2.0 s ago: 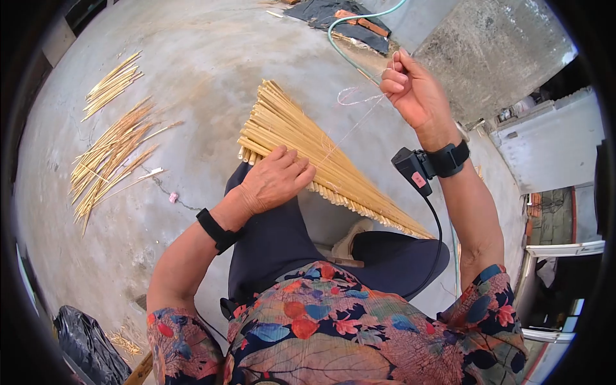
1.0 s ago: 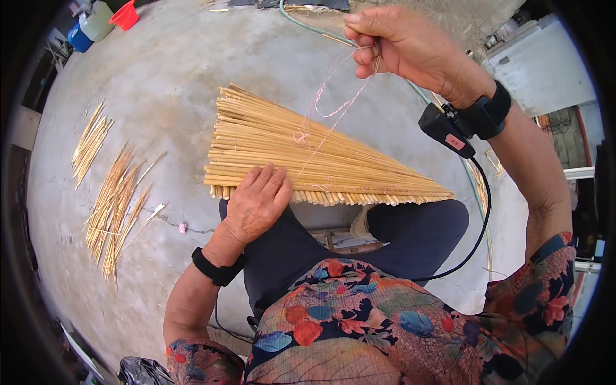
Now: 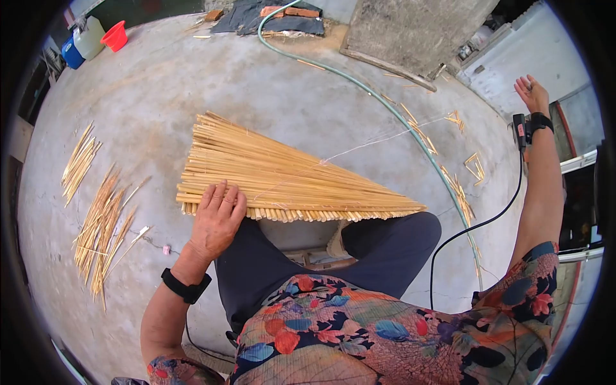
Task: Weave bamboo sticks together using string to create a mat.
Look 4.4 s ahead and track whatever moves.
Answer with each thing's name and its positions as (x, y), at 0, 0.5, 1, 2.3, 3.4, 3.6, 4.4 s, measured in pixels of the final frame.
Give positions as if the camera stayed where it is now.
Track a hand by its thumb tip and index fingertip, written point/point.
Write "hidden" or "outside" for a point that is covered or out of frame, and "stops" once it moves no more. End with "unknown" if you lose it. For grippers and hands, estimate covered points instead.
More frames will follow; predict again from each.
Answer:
woven bamboo stick mat: (277, 176) (265, 185) (271, 171) (307, 173) (295, 187) (260, 205) (243, 215)
thin pale pink string: (371, 144) (294, 180) (277, 162) (302, 142) (268, 177) (258, 190) (245, 198)
left hand: (236, 210)/(240, 191) (236, 213)/(238, 194) (246, 184)/(239, 171) (266, 142)/(249, 133) (240, 193)/(232, 178) (237, 225)/(230, 208) (235, 242)/(227, 224)
right hand: (529, 77)/(526, 73) (343, 116)/(331, 122) (287, 160)/(287, 162) (302, 118)/(300, 128) (274, 154)/(274, 161) (270, 187)/(271, 193) (262, 212)/(261, 210)

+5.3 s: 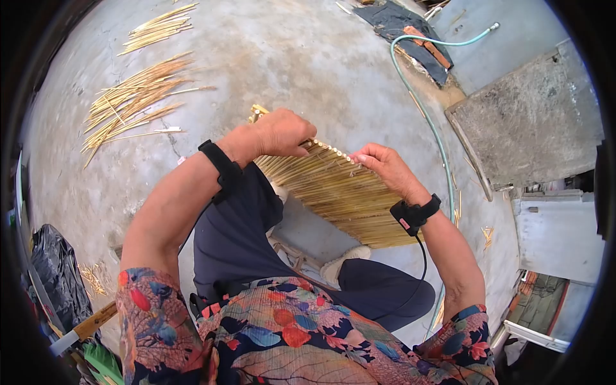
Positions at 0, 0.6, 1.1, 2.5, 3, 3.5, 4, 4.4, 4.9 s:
woven bamboo stick mat: (337, 191) (336, 195) (341, 203) (356, 212) (350, 206) (308, 179) (299, 171) stops
thin pale pink string: (354, 166) (353, 170) (333, 172) (410, 188) (410, 230) (350, 180) (342, 187) (338, 189) (357, 192)
left hand: (303, 152)/(303, 136) (310, 151)/(300, 138) (297, 165)/(292, 152) (292, 168)/(285, 155) (282, 173)/(282, 160) (272, 175)/(282, 160) (277, 179)/(285, 161) (277, 181)/(286, 163) (276, 182)/(283, 169)

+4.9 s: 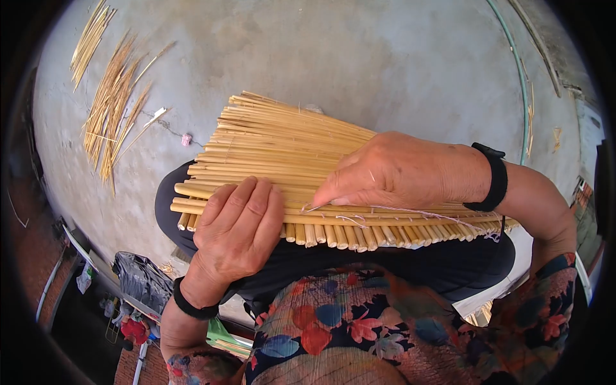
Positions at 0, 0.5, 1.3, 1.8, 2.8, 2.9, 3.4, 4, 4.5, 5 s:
woven bamboo stick mat: (308, 173) (301, 177) (300, 178) (292, 176) (318, 199) (317, 201) (315, 197) (314, 200) (345, 203) (384, 174)
thin pale pink string: (414, 212) (408, 215) (402, 209) (408, 201) (378, 182) (376, 181) (380, 188) (387, 194) (405, 176) (446, 150)
left hand: (271, 213)/(273, 189) (271, 217)/(273, 196) (272, 218)/(275, 195) (276, 215)/(278, 186) (284, 210)/(283, 189) (284, 212)/(282, 194) (285, 216)/(282, 195) (283, 219)/(281, 197) (292, 179)/(282, 175) (311, 119)/(294, 101)
right hand: (339, 203)/(324, 202) (336, 211)/(317, 212) (336, 200)/(315, 206) (336, 181)/(330, 178) (354, 151)/(341, 159) (354, 154)/(341, 164) (357, 164)/(345, 166) (354, 176)/(340, 179) (346, 158)/(332, 162) (349, 94)/(341, 93)

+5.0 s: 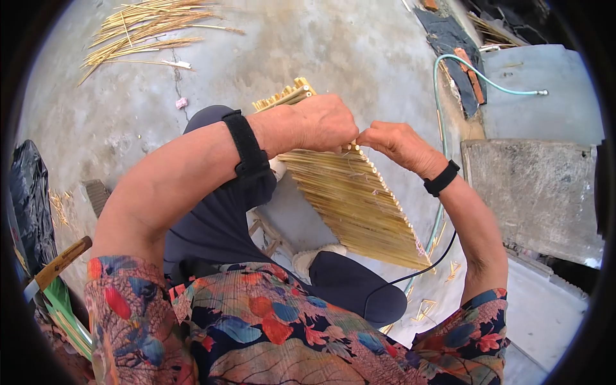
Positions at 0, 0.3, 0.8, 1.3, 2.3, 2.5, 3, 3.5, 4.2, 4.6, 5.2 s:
woven bamboo stick mat: (351, 197) (355, 196) (357, 191) (356, 186) (380, 205) (394, 198) (395, 198) (401, 194) (400, 199) (404, 197) (426, 202)
thin pale pink string: (390, 197) (389, 187) (385, 203) (391, 219) (427, 228) (442, 219) (450, 223) (454, 219) (451, 222) (445, 198) (455, 198)
left hand: (331, 147)/(330, 133) (333, 147)/(331, 133) (327, 159)/(326, 145) (323, 162)/(321, 151) (350, 148)/(347, 137) (356, 145)/(352, 132) (359, 145)/(357, 131) (366, 145)/(362, 133) (365, 143)/(362, 139) (370, 139)/(365, 133) (403, 148)/(399, 136)
right hand: (366, 145)/(361, 143) (368, 140)/(363, 137) (370, 152)/(367, 148) (361, 161)/(362, 158) (370, 141)/(365, 127) (375, 137)/(369, 124) (388, 147)/(379, 106) (388, 151)/(382, 107) (387, 158)/(381, 112) (394, 148)/(395, 106) (409, 153)/(401, 163)

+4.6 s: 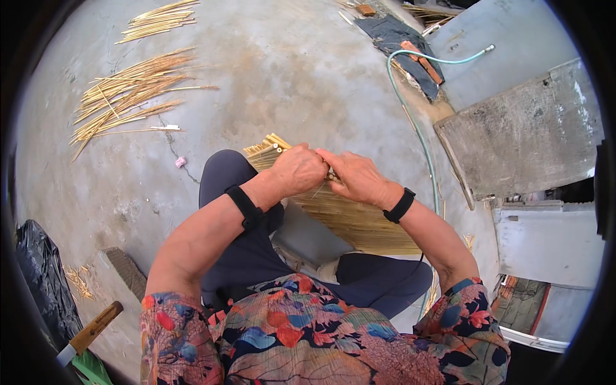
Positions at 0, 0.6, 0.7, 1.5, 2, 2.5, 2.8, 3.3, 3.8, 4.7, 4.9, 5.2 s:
woven bamboo stick mat: (351, 217) (383, 209) (382, 208) (376, 202) (383, 222) (385, 230) (379, 234) (380, 248) (355, 248) (352, 248) (356, 250) (357, 262)
thin pale pink string: (385, 212) (408, 203) (407, 199) (377, 205) (362, 254) (339, 271) (347, 277) (395, 307) (340, 269) (376, 256) (364, 236) (338, 227)
left hand: (314, 175)/(309, 171) (348, 172)/(341, 163) (346, 173)/(340, 164) (343, 175)/(333, 163) (333, 215)/(326, 204) (329, 223)/(327, 212) (325, 235)/(327, 218) (321, 243)/(330, 220) (317, 252)/(330, 235) (356, 175)/(367, 189) (352, 174)/(371, 170) (351, 173)/(368, 156)
right hand: (332, 179)/(320, 146) (352, 176)/(351, 185) (350, 178)/(350, 185) (398, 238)/(398, 239) (401, 260)/(394, 265) (410, 333)/(406, 333) (424, 308)/(426, 308) (345, 258)/(346, 249) (347, 250)/(346, 247) (363, 234)/(366, 227) (346, 264)/(354, 256) (332, 277)/(338, 270)

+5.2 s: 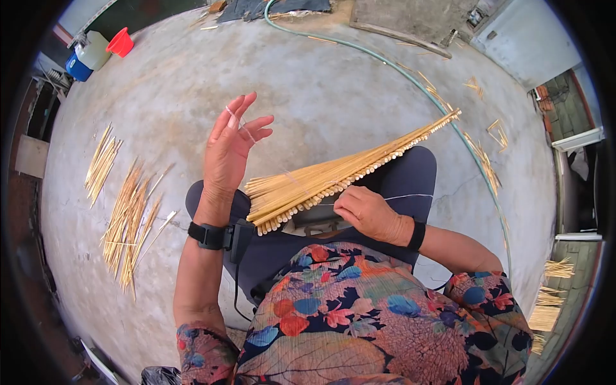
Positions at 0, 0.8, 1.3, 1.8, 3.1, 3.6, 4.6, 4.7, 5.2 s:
woven bamboo stick mat: (332, 175) (332, 175) (344, 179) (341, 180) (364, 156) (362, 149) (364, 149) (371, 145) (370, 144)
thin pale pink string: (274, 162) (360, 226) (366, 226) (320, 208) (323, 209) (320, 204) (328, 200) (328, 198) (414, 210)
left hand: (233, 115)/(244, 93) (283, 138)/(292, 128) (308, 185)/(315, 186) (296, 187)/(303, 188) (304, 185)/(290, 186) (298, 172)/(283, 173) (296, 170)/(281, 168) (292, 166)/(278, 165) (291, 165)/(280, 161)
right hand: (340, 210)/(339, 199) (415, 253)/(413, 256) (455, 227)/(451, 218) (330, 214)/(327, 212) (330, 244)/(332, 248) (314, 256)/(327, 255) (323, 255)/(332, 249) (329, 248)/(337, 242) (463, 219)/(456, 226)

